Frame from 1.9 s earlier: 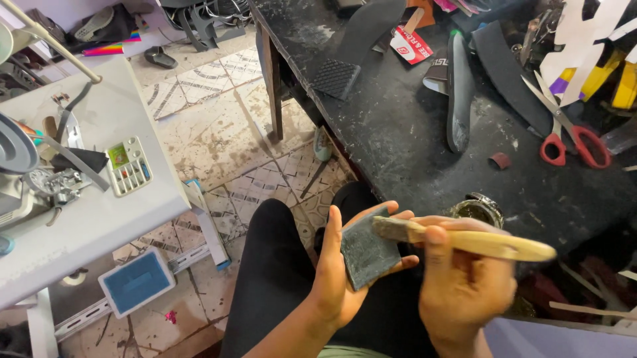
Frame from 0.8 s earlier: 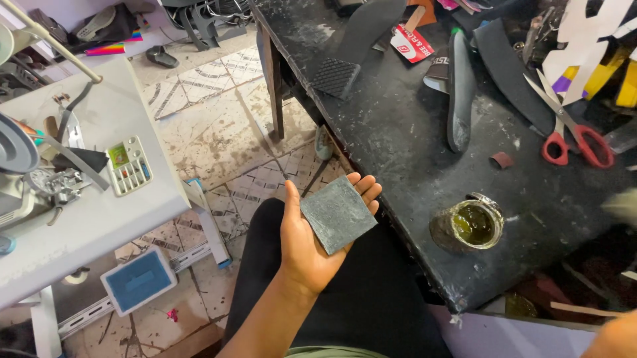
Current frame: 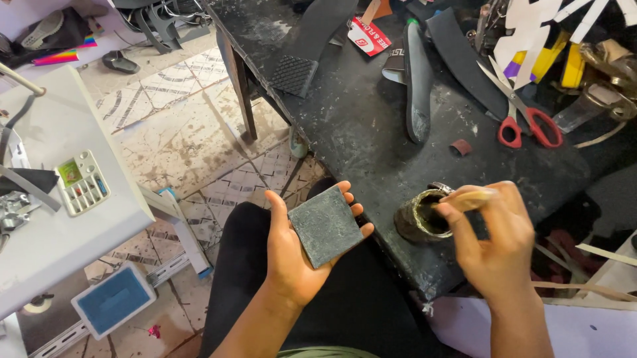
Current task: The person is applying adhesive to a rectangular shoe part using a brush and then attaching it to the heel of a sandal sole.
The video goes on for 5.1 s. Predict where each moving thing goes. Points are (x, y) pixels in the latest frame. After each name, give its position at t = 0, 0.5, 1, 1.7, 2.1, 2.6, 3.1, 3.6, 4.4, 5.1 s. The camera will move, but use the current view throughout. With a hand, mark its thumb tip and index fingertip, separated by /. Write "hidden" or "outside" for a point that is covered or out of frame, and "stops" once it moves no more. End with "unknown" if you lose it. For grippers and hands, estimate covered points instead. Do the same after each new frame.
square grey rubber heel piece: (325, 226) (360, 238) (351, 243) (345, 252) (343, 254) (343, 258) (339, 252) (339, 248) (326, 246) (303, 232)
wooden-handled brush: (464, 201) (508, 201) (542, 225) (430, 243) (427, 236) (421, 241) (481, 244) (435, 248) (426, 239) (424, 252)
left hand: (265, 192)/(343, 185) (304, 196)/(379, 196) (289, 205)/(369, 197) (294, 214)/(362, 200) (293, 213)/(361, 203) (294, 216)/(361, 205) (290, 212)/(361, 206) (289, 211)/(355, 198) (281, 212)/(342, 195) (255, 204)/(315, 180)
right hand: (447, 202)/(456, 202) (509, 190)/(514, 192) (554, 223)/(540, 215) (396, 232)/(410, 224) (391, 226)/(408, 220) (386, 230)/(405, 224) (435, 223)/(457, 218) (399, 222)/(417, 226) (393, 219)/(407, 219) (387, 237)/(402, 230)

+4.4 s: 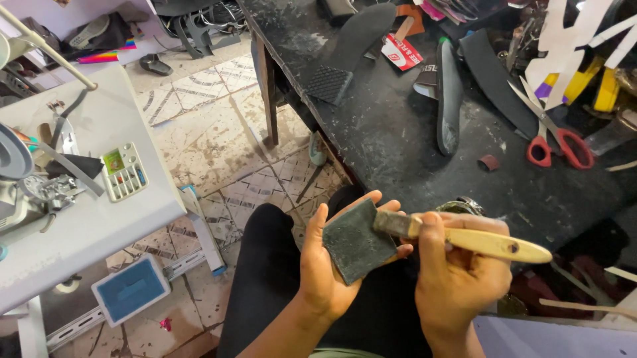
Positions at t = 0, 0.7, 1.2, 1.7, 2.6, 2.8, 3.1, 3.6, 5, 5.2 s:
square grey rubber heel piece: (358, 241) (337, 226) (337, 226) (339, 225) (366, 233) (389, 240) (391, 241) (391, 238) (357, 230) (362, 236)
wooden-handled brush: (462, 238) (463, 247) (412, 250) (380, 307) (611, 243) (540, 221) (528, 211) (503, 224) (490, 218) (601, 132)
small glue jar: (458, 209) (458, 209) (458, 209) (458, 209) (458, 209) (458, 209) (474, 220) (477, 213) (463, 225) (542, 143)
left hand: (318, 205)/(376, 194) (293, 196)/(351, 178) (291, 193)/(347, 181) (293, 191)/(342, 181) (308, 196)/(377, 190) (337, 203)/(397, 196) (340, 203)/(399, 197) (341, 201)/(401, 195) (309, 204)/(366, 193) (316, 204)/(374, 198)
right hand: (429, 217)/(443, 218) (426, 232)/(441, 226) (384, 241)/(393, 230) (354, 285)/(362, 270) (597, 228)/(601, 218) (523, 214)/(531, 208) (506, 205)/(521, 200) (469, 227)/(491, 223) (445, 229)/(477, 203) (539, 138)/(579, 140)

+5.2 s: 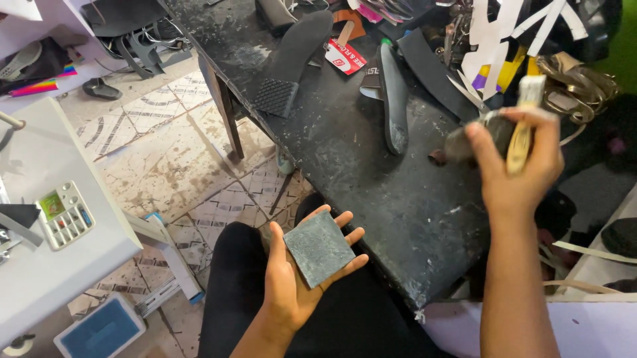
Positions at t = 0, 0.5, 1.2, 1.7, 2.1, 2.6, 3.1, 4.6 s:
square grey rubber heel piece: (320, 249) (319, 251) (326, 249) (330, 234) (337, 241) (369, 224) (357, 126) (357, 130)
wooden-handled brush: (525, 121) (484, 103) (470, 114) (478, 114) stops
small glue jar: (472, 138) (451, 124) (456, 121) stops
black sandal with square quilted heel: (293, 63) (293, 63) (293, 63) (293, 63) (293, 63) (293, 63) (293, 63) (306, 113)
left hand: (268, 223)/(328, 208) (269, 225)/(328, 212) (275, 221)/(336, 211) (269, 210)/(336, 196) (278, 204)/(353, 190) (287, 168)/(406, 163) (329, 95)/(345, 103) (298, 187)/(302, 190)
right hand: (474, 131)/(508, 130) (465, 101)/(479, 89) (436, 145)/(474, 91) (423, 214)/(448, 174) (419, 215)/(417, 201) (423, 214)/(416, 207) (423, 211)/(415, 204) (396, 222)/(391, 209)

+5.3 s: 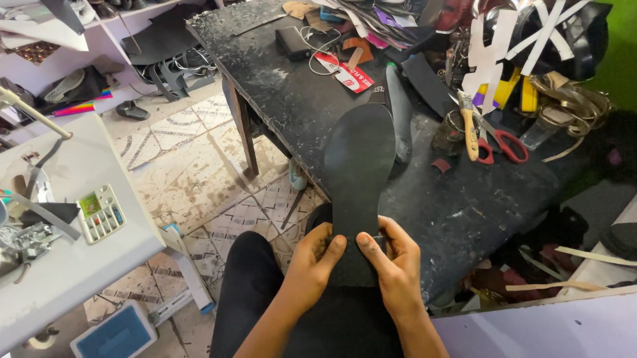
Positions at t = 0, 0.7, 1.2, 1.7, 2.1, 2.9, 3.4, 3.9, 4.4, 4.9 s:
black sandal with square quilted heel: (357, 194) (355, 194) (276, 201) (297, 184) (309, 178) (353, 181) (368, 206) (366, 207) (345, 207) (318, 211)
purple sandal with black sole: (615, 157) (615, 157) (615, 157) (615, 157) (615, 157) (615, 157) outside outside (636, 93) (421, 237)
left hand: (343, 237)/(350, 241) (325, 230)/(330, 248) (261, 219)/(295, 228) (272, 211)/(301, 223) (308, 222)/(327, 194) (354, 250)/(352, 195) (344, 247)/(377, 220) (344, 247)/(381, 227) (301, 216)/(370, 220) (286, 205)/(339, 209)
right hand: (362, 234)/(358, 218) (352, 238)/(350, 223) (314, 272)/(315, 243) (354, 252)/(344, 244) (358, 245)/(337, 239) (393, 234)/(394, 222) outside/(622, 158) outside outside (460, 165)/(448, 160)

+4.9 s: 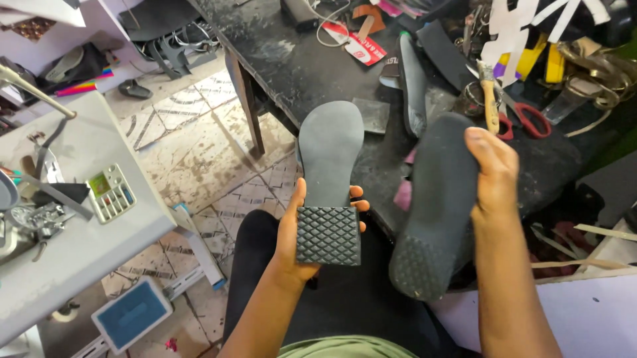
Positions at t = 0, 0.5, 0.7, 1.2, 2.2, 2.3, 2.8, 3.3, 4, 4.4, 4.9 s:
purple sandal with black sole: (436, 207) (417, 188) (413, 190) (408, 192) (402, 196) (402, 196) (401, 196) (399, 191) (395, 187) stops
left hand: (296, 178)/(350, 182) (303, 180)/(359, 192) (303, 177)/(362, 193) (302, 178)/(362, 193) (299, 182)/(359, 195) (299, 181)/(359, 195) (297, 183)/(357, 196) (300, 184)/(355, 196) (299, 188)/(350, 199) stops
right hand: (476, 135)/(464, 131) (442, 112)/(426, 119) (436, 114)/(420, 120) (426, 115)/(410, 121) (420, 116)/(406, 119) (420, 116)/(406, 119) (419, 115)/(405, 119) (418, 111)/(406, 116) (414, 117)/(401, 122) (421, 123)/(412, 128) (425, 119)/(412, 125)

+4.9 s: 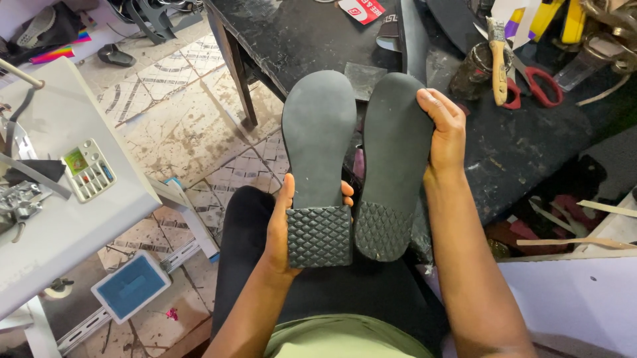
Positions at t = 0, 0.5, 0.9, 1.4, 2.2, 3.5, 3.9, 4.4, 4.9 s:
black sandal with square quilted heel: (320, 169) (319, 170) (320, 171) (318, 172) (319, 181) (291, 168) (292, 170) (294, 166) (309, 162)
purple sandal with black sole: (392, 167) (449, 159) (438, 151) (404, 147) (408, 142) (421, 130) stops
left hand: (286, 173)/(340, 185) (284, 174)/(339, 182) (286, 176)/(340, 184) (287, 178)/(337, 185) (294, 182)/(338, 187) (275, 182)/(304, 167) (275, 183)/(306, 168) (265, 178)/(313, 163) (272, 193)/(334, 182)
right hand: (424, 92)/(410, 99) (468, 95)/(451, 96) (474, 93)/(453, 96) (461, 83)/(449, 98) (449, 93)/(452, 104) (474, 98)/(480, 117) (483, 107)/(483, 120) (482, 106)/(484, 120) (477, 105)/(481, 122)

